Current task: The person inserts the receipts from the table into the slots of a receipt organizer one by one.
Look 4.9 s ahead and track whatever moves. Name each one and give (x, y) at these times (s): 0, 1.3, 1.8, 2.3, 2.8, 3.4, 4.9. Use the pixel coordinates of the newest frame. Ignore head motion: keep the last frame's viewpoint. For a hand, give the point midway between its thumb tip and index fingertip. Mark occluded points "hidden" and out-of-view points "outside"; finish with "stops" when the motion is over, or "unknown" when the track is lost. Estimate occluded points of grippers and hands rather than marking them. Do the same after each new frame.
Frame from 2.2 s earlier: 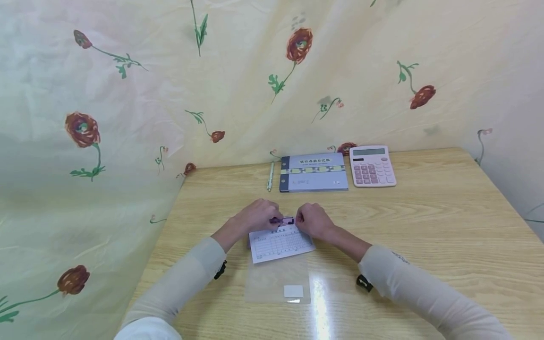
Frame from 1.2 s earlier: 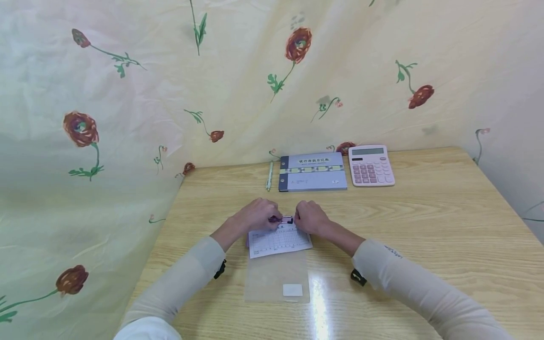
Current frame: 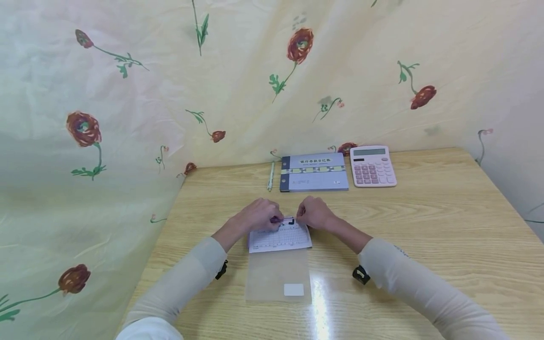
left hand: (290, 223) (289, 223) (289, 224) (289, 224) (290, 224) (283, 226) (270, 243)
right hand: (305, 221) (305, 221) (305, 221) (308, 222) (313, 220) (313, 226) (312, 235)

